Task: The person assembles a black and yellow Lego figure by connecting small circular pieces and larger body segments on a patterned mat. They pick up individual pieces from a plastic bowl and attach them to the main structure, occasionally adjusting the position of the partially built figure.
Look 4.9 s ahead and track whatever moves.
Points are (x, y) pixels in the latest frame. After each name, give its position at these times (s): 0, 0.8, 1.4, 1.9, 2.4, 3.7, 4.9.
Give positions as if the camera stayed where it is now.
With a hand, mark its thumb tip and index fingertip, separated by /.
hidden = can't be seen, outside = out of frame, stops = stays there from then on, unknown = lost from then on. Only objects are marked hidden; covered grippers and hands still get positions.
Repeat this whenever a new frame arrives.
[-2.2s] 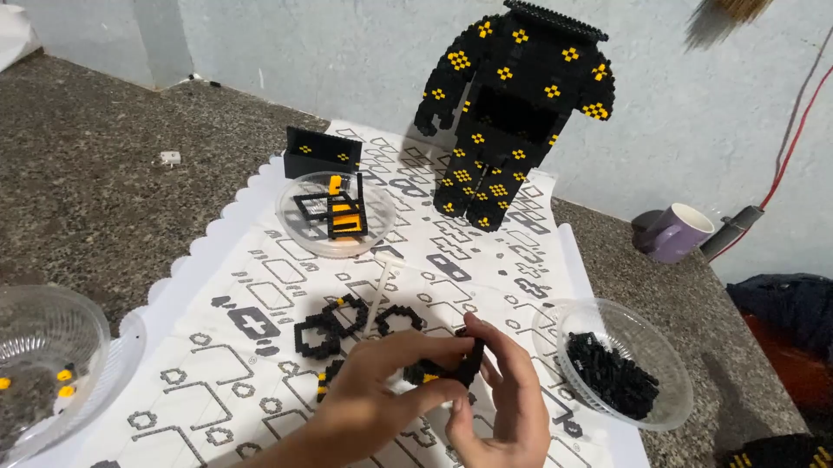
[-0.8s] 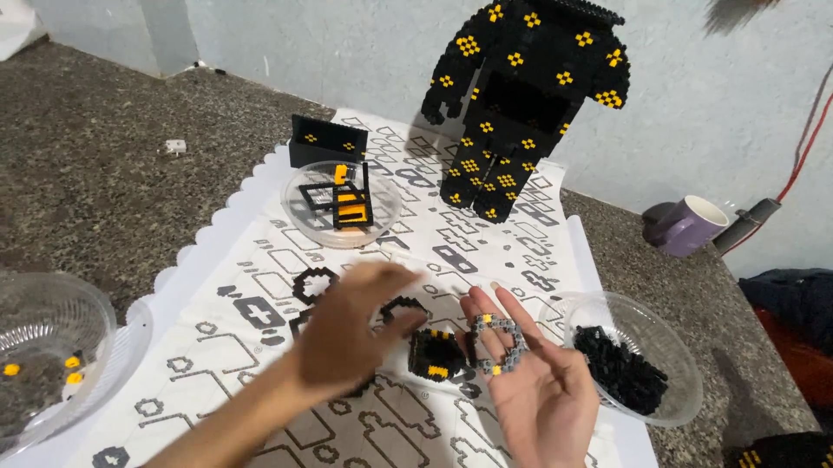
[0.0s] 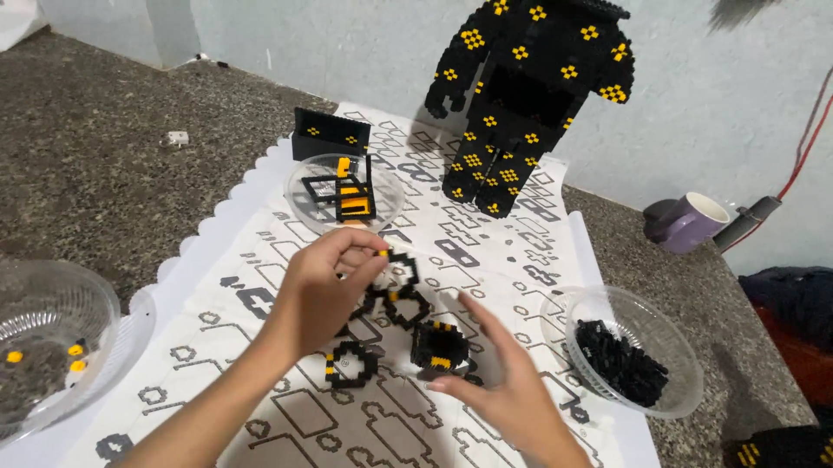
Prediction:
black and yellow Lego limb segment: (440, 347) (440, 353) (455, 339) (455, 331) (468, 328) (458, 338) (447, 363)
black Lego ring with two yellow spots: (394, 272) (374, 294) (354, 262) stops
black Lego ring with yellow accents: (470, 380) (473, 371) (482, 364) (477, 364) hidden hidden hidden
left hand: (383, 259)/(388, 253) (394, 296)/(399, 280) (418, 325)/(415, 311) (404, 330)/(403, 288) (435, 360)/(454, 316) (441, 371)/(457, 309) (394, 331)/(413, 299)
right hand: (428, 383)/(463, 292) (424, 379)/(439, 327) (434, 365)/(453, 314) (427, 354)/(454, 311) (462, 360)/(476, 319) (453, 372)/(456, 328) (424, 390)/(442, 343)

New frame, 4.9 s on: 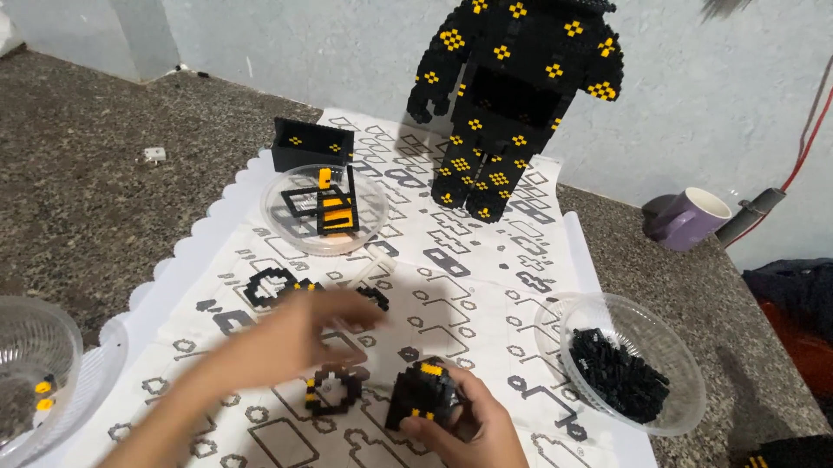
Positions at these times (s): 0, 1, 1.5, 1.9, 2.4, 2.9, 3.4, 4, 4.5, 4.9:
black Lego ring with two yellow spots: (305, 291) (364, 304) (387, 293) (375, 281) (384, 292) (403, 328) (419, 350) (391, 340) (378, 331) (378, 329)
left hand: (366, 362)/(386, 327) (360, 293)/(365, 283) (358, 290)/(377, 271) (350, 282)/(363, 257) (364, 295)/(374, 269) (387, 311)/(403, 299) (406, 330)/(417, 322) (381, 314)/(406, 318) (381, 308)/(392, 311) (382, 310)/(392, 305)

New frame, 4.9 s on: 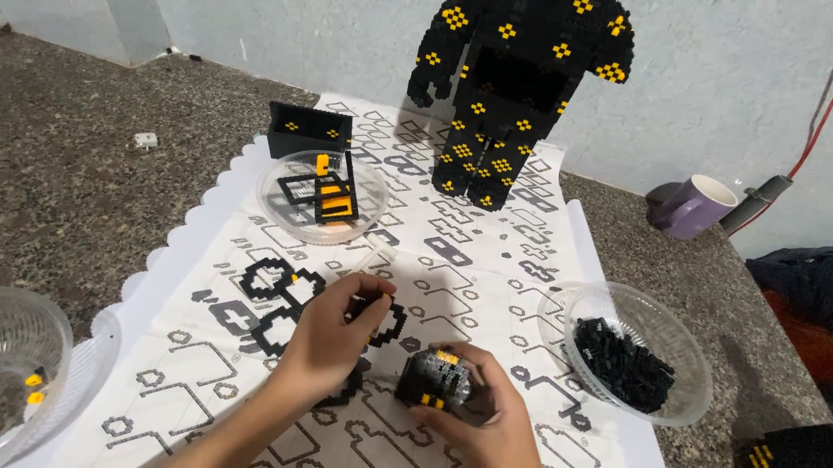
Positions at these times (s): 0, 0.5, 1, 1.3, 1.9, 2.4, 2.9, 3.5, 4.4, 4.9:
black and yellow Lego limb segment: (432, 381) (435, 374) (441, 382) (441, 382) (441, 382) (441, 382) (464, 387) (524, 411) stops
black Lego ring with two yellow spots: (380, 320) (405, 341) (410, 343) (413, 344) (421, 347) (426, 350) (434, 350) (501, 353) (514, 342) (510, 345)
clear plastic bowl of black bricks: (635, 354) (635, 354) (655, 353) (682, 346) (690, 333) stops
left hand: (384, 300)/(393, 295) (409, 341)/(414, 333) (418, 361)/(415, 319) (423, 359)/(415, 318) (431, 360)/(422, 330) (435, 364)/(427, 334) (444, 358)/(426, 336) (500, 341)/(500, 350) (508, 359)/(513, 348) (506, 365)/(504, 357)
right hand: (409, 412)/(436, 353) (422, 398)/(455, 346) (506, 383)/(539, 333) (533, 398)/(574, 336) (539, 392)/(571, 328) (540, 404)/(582, 336) (457, 420)/(483, 352) (520, 376)/(512, 366) (530, 363)/(513, 354) (510, 376)/(503, 360)

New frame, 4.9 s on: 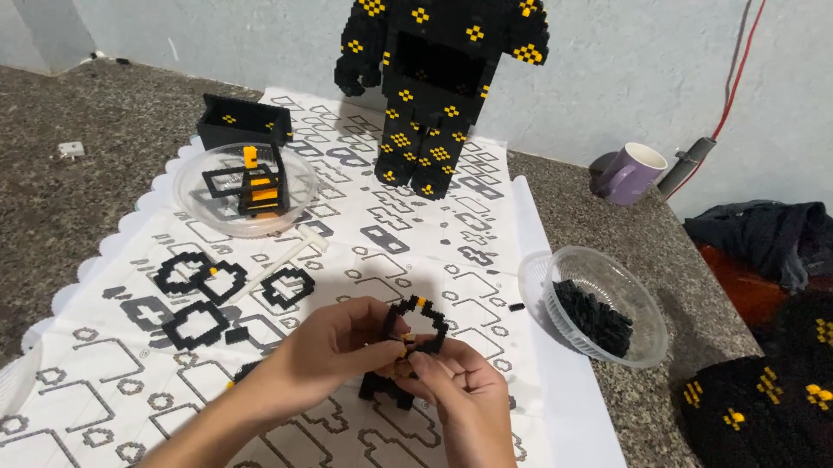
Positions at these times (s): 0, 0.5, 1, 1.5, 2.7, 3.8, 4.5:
black Lego ring with two yellow spots: (415, 326) (414, 332) (429, 325) (431, 323) (443, 318) (410, 361) (365, 431)
left hand: (401, 346)/(406, 339) (402, 353)/(394, 359) (405, 346)/(413, 292) (410, 360)/(423, 336) (412, 356)/(417, 338) (400, 365)/(392, 383) (379, 423)/(376, 412)
right hand: (416, 358)/(414, 343) (419, 367)/(413, 348) (431, 359)/(426, 338) (434, 359)/(437, 348) (454, 349)/(448, 335) (423, 368)/(405, 378) (381, 413)/(383, 434)

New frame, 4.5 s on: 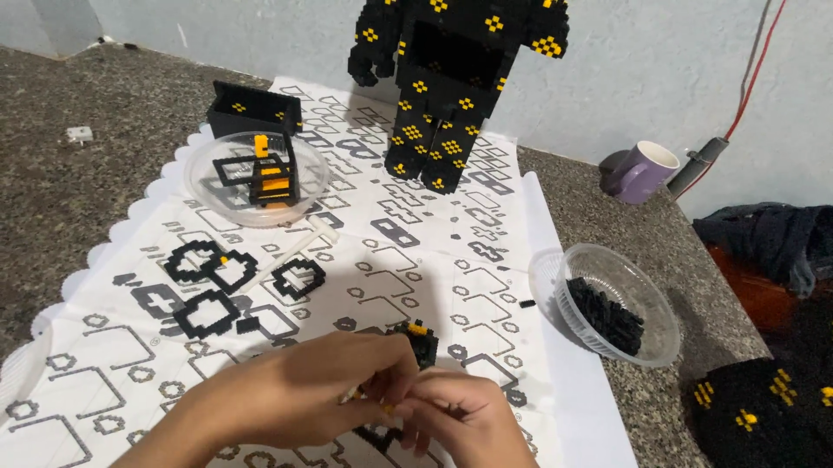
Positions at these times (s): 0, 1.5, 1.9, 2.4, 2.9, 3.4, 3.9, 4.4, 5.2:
black Lego ring with two yellow spots: (381, 424) (431, 377) (428, 378) (426, 379) (423, 381) (429, 378) (429, 373) (434, 367) (446, 363)
left hand: (396, 416)/(392, 405) (435, 368)/(441, 354) (430, 363)/(453, 346) (423, 366)/(440, 353) (425, 368)/(433, 372) (410, 359)/(442, 361) (422, 369)/(433, 362) (425, 360)/(430, 350) (432, 352)/(442, 343)
right hand: (396, 406)/(399, 427) (453, 361)/(444, 386) (448, 364)/(435, 378) (438, 374)/(428, 381) (438, 376)/(428, 383) (445, 371)/(437, 389) (443, 371)/(440, 400) (450, 362)/(438, 386) (458, 363)/(439, 363)

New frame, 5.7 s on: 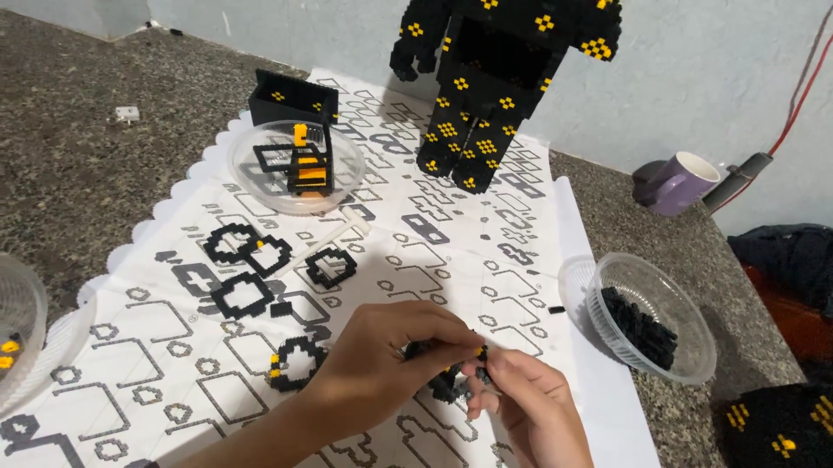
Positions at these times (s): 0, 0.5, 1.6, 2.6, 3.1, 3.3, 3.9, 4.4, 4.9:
black Lego ring with two yellow spots: (479, 363) (476, 361) (475, 340) (482, 333) (500, 327) stops
left hand: (472, 348)/(483, 346) (473, 352)/(479, 352) (477, 354)/(488, 346) (465, 368)/(492, 351) (487, 362)/(494, 345) (482, 357)/(491, 340) (478, 361)/(491, 359) stops
right hand: (494, 358)/(469, 358) (492, 361)/(475, 376) (494, 356)/(477, 385) (503, 370)/(488, 350) (505, 364)/(502, 348) (505, 362)/(505, 343) (504, 364)/(502, 347) stops

